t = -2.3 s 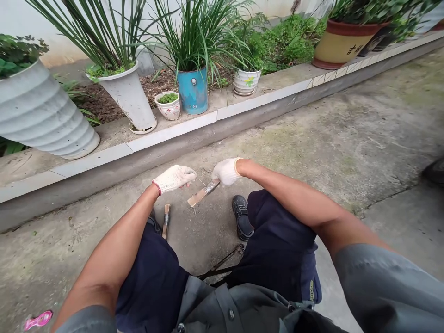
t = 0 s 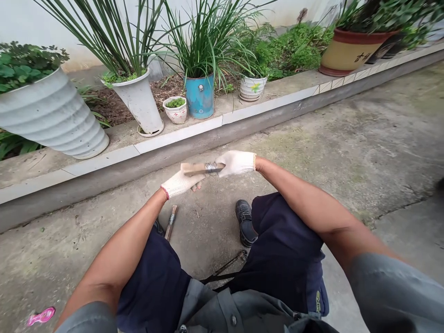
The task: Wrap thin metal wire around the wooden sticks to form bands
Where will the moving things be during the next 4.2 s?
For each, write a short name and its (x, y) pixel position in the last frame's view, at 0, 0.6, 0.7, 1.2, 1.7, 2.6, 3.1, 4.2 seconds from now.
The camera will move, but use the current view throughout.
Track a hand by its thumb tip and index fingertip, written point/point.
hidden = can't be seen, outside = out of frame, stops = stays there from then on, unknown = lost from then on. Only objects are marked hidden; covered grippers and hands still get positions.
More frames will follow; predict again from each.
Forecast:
wooden stick with wire band: (214, 167) (222, 180) (218, 188) (217, 154) (219, 189) (220, 174) (208, 168) (209, 160)
thin metal wire: (208, 169) (210, 181) (210, 185) (207, 162) (211, 186) (211, 177) (204, 171) (207, 164)
right hand: (221, 176)/(224, 173) (234, 181)/(230, 180) (232, 188)/(230, 187) (223, 162)/(223, 160) (234, 191)/(230, 190) (226, 177)/(225, 173) (214, 180)/(216, 178) (214, 169)/(218, 167)

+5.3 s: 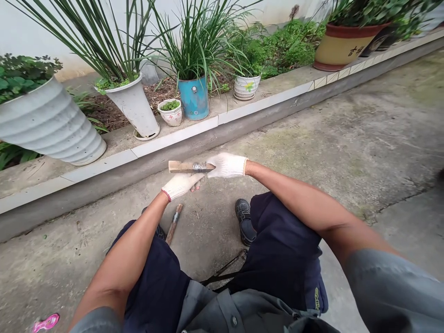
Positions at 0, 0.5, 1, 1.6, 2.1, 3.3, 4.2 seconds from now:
wooden stick with wire band: (203, 167) (210, 166) (210, 169) (211, 172) (209, 184) (205, 168) (208, 182)
wooden stick with wire band: (174, 223) (170, 229) (166, 227) (170, 227) (168, 227) (174, 225) (169, 226)
thin metal wire: (199, 169) (205, 171) (207, 184) (206, 175) (205, 183) (202, 170) (203, 181)
right hand: (208, 176)/(212, 173) (218, 170)/(216, 169) unknown

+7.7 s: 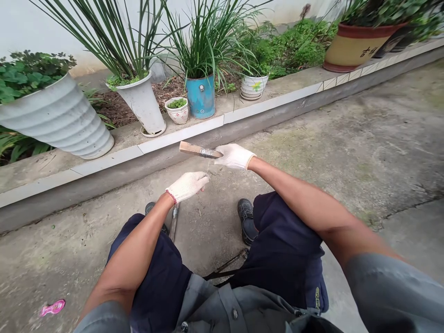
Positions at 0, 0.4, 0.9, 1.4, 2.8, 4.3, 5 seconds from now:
wooden stick with wire band: (210, 154) (221, 178) (210, 160) (223, 172) (219, 195) (209, 149) (217, 197)
thin metal wire: (208, 164) (211, 179) (207, 163) (212, 174) (211, 189) (207, 161) (209, 186)
right hand: (217, 163)/(220, 162) (233, 181)/(229, 180) (219, 170)/(222, 167) (235, 175)/(231, 174) (234, 195)/(233, 192) (217, 163)/(220, 162) (231, 198)/(231, 194)

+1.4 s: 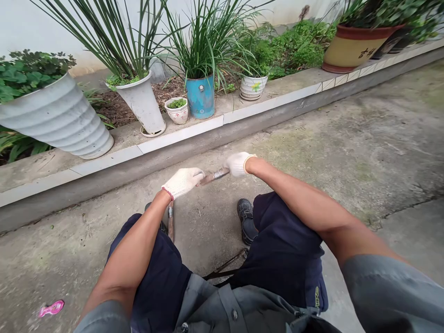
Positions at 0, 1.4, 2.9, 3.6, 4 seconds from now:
wooden stick with wire band: (223, 172) (219, 195) (209, 149) (216, 196) (211, 145)
thin metal wire: (212, 174) (211, 188) (207, 160) (209, 186) (207, 159)
right hand: (235, 175)/(231, 174) (234, 195)/(233, 191) (217, 162)/(220, 162) (231, 198)/(230, 194) (216, 159)/(219, 158)

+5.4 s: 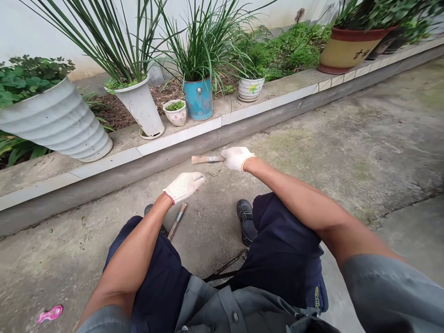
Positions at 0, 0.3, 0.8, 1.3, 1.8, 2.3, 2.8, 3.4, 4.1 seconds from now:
wooden stick with wire band: (218, 159) (218, 196) (207, 154) (220, 184) (207, 155) (222, 176) (206, 155) (222, 178) (211, 142)
thin metal wire: (209, 168) (209, 187) (206, 165) (211, 183) (205, 163) (209, 176) (204, 165) (208, 176) (205, 158)
left hand: (204, 178)/(204, 185) (204, 180)/(204, 185) (205, 179)/(205, 185) (203, 180)/(203, 187) (204, 175)/(201, 185) (200, 177)/(202, 181) (204, 178)/(202, 187) (197, 174)/(200, 179) (199, 170)/(203, 171)
right hand: (228, 166)/(227, 163) (233, 195)/(231, 190) (215, 165)/(219, 164) (233, 185)/(230, 184) (215, 167)/(218, 165) (233, 179)/(230, 178) (215, 169)/(218, 166) (232, 180)/(228, 178) (216, 157)/(218, 156)

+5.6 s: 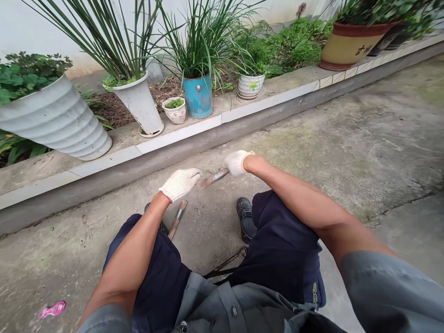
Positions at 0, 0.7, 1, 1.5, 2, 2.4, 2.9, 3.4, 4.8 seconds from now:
wooden stick with wire band: (223, 173) (211, 142) (222, 170) (199, 147) (214, 157) (211, 190) (215, 142) (220, 192) (211, 160)
wooden stick with wire band: (177, 220) (175, 220) (169, 221) (168, 220) (169, 216) (169, 215) (172, 215) (171, 215) (171, 219)
thin metal wire: (209, 173) (207, 160) (210, 174) (197, 155) (204, 164) (205, 181) (208, 159) (209, 182) (207, 166)
right hand: (233, 177)/(230, 174) (217, 154)/(219, 153) (233, 174)/(230, 171) (210, 158)/(212, 158) (224, 162)/(221, 160) (221, 194)/(227, 188) (216, 152)/(223, 153) (234, 190)/(232, 188) (217, 171)/(222, 169)

